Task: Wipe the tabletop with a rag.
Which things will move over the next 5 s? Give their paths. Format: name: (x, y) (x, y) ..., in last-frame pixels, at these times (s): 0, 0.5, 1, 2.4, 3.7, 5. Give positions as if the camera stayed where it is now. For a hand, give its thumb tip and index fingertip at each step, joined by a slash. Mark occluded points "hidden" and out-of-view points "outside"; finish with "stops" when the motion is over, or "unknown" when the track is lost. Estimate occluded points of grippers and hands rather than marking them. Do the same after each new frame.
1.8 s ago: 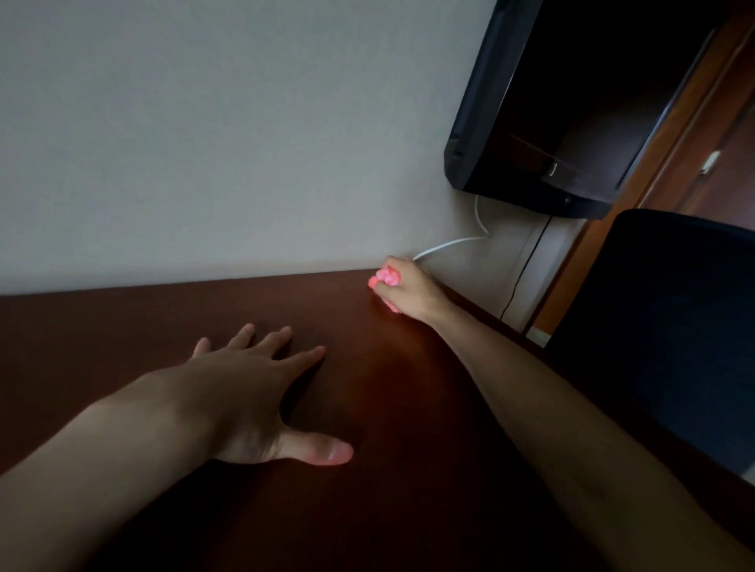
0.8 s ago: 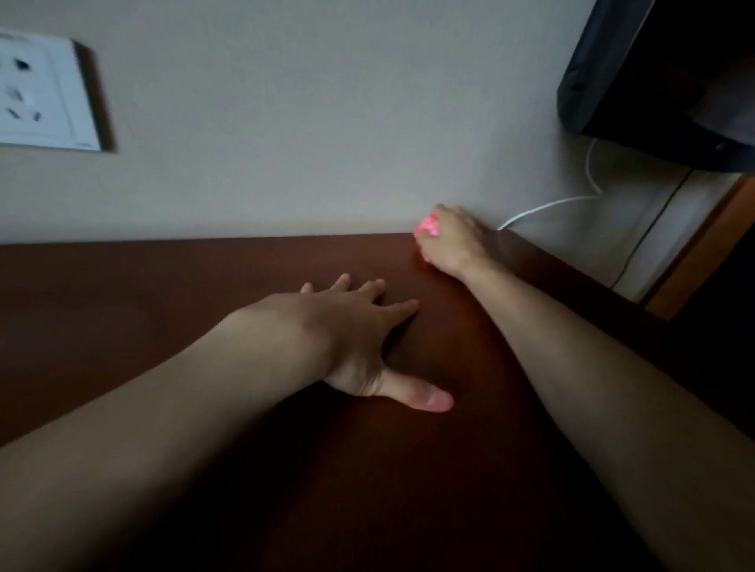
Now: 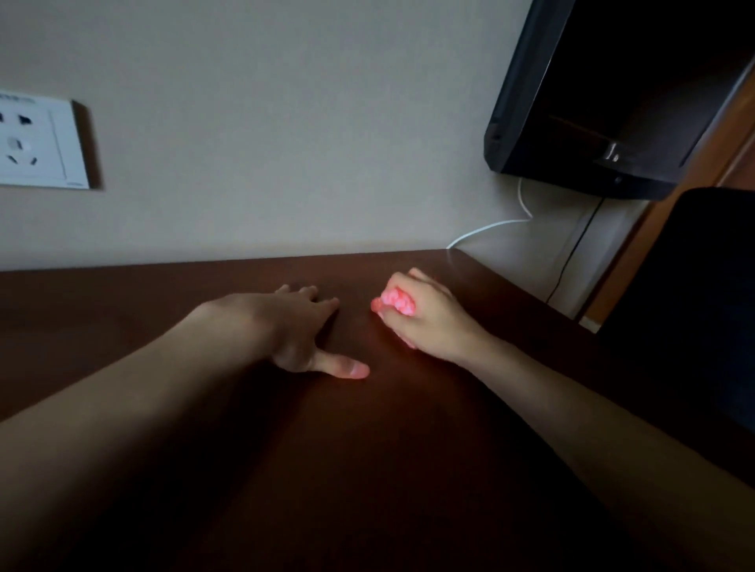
pink rag: (398, 303) (331, 260) (363, 387) outside outside hidden
left hand: (369, 376)/(338, 297) (374, 371)/(340, 298) (290, 449)/(243, 370) outside unknown
right hand: (381, 310)/(393, 309) (316, 269)/(326, 265) (322, 407)/(342, 395) unknown

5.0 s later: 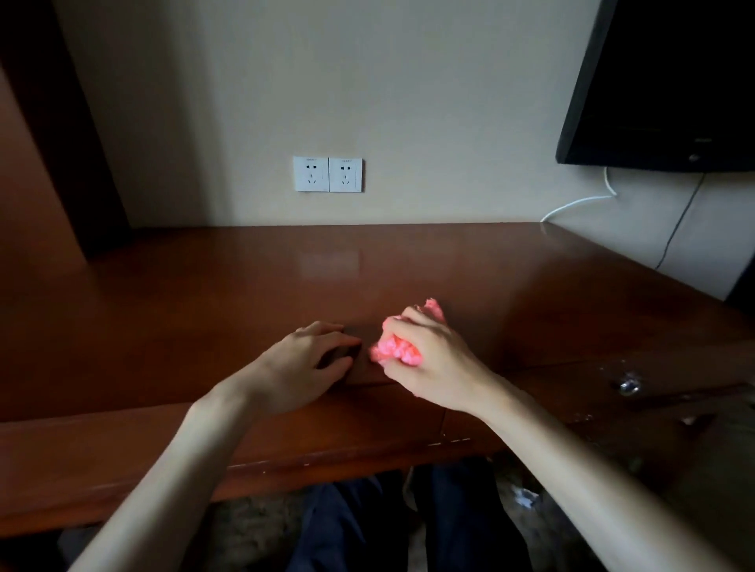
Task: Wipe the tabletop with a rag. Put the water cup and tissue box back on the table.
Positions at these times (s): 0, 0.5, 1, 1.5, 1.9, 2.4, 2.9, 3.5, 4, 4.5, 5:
pink rag: (402, 343) (432, 299) (446, 237) (394, 274) (378, 318) (385, 331) (308, 274) (285, 304) (4, 332) outside outside
left hand: (351, 356)/(364, 336) (387, 309)/(370, 274) (384, 302)/(385, 266) (387, 300)/(364, 276) (332, 363)/(301, 340) (391, 378)/(383, 291) (299, 296)/(282, 243) (286, 321)/(272, 298) (4, 382)/outside outside outside
right hand: (386, 359)/(393, 353) (416, 301)/(424, 299) (431, 234)/(437, 232) (384, 277)/(388, 274) (347, 334)/(361, 318) (388, 354)/(389, 286) (347, 284)/(337, 266) (292, 318)/(280, 297) (2, 364)/outside outside outside

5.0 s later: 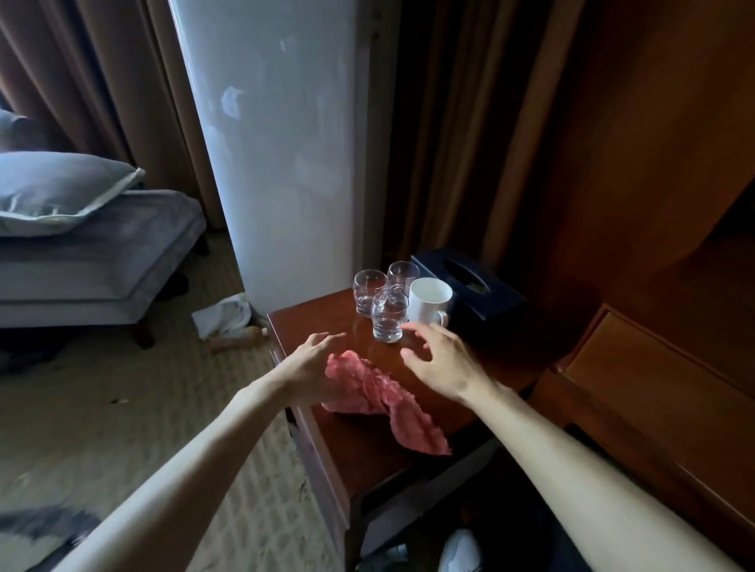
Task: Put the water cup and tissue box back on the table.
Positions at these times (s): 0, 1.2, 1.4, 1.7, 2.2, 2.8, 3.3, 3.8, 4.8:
clear drinking glass: (389, 315) (392, 291) (431, 254) (646, 191) outside outside outside outside outside
white mug: (429, 303) (437, 307) (491, 275) (739, 236) outside outside outside outside outside
left hand: (337, 391)/(346, 334) (417, 308)/(377, 288) (455, 278)/(409, 242) (688, 241)/(600, 183) outside outside outside outside outside
right hand: (402, 353)/(399, 329) (432, 321)/(435, 279) (487, 289)/(487, 234) (711, 253)/(738, 160) outside outside unknown

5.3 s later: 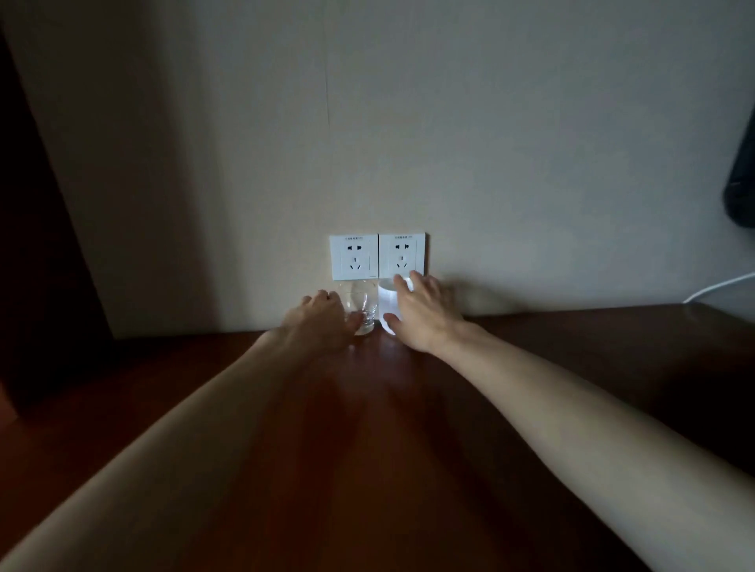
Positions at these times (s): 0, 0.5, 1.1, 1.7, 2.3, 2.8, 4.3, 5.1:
clear drinking glass: outside outside outside hidden hidden hidden (409, 330) (410, 336)
right hand: (385, 314)/(399, 279) outside unknown

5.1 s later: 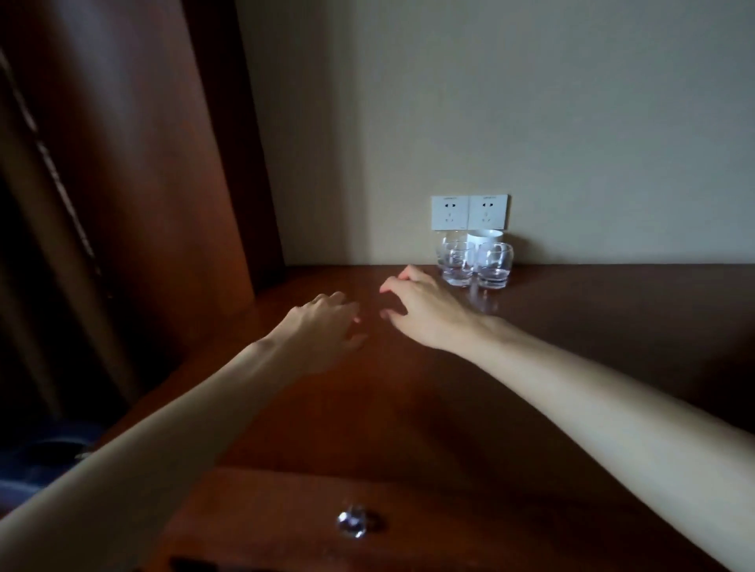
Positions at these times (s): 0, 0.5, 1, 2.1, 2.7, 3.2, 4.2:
dark blue tissue box: (45, 462) (45, 462) (45, 458) (162, 314) (376, 291) (376, 260) (377, 248)
left hand: (370, 335)/(362, 316) outside (30, 521)/(38, 456) (153, 347)/(140, 306) (373, 306)/(368, 276) (372, 272)/(353, 243) (370, 260)/(363, 238)
right hand: (379, 312)/(381, 289) outside (18, 509)/(38, 452) (180, 338)/(171, 293) (390, 307)/(385, 276) (393, 270)/(395, 246) (400, 263)/(402, 241)

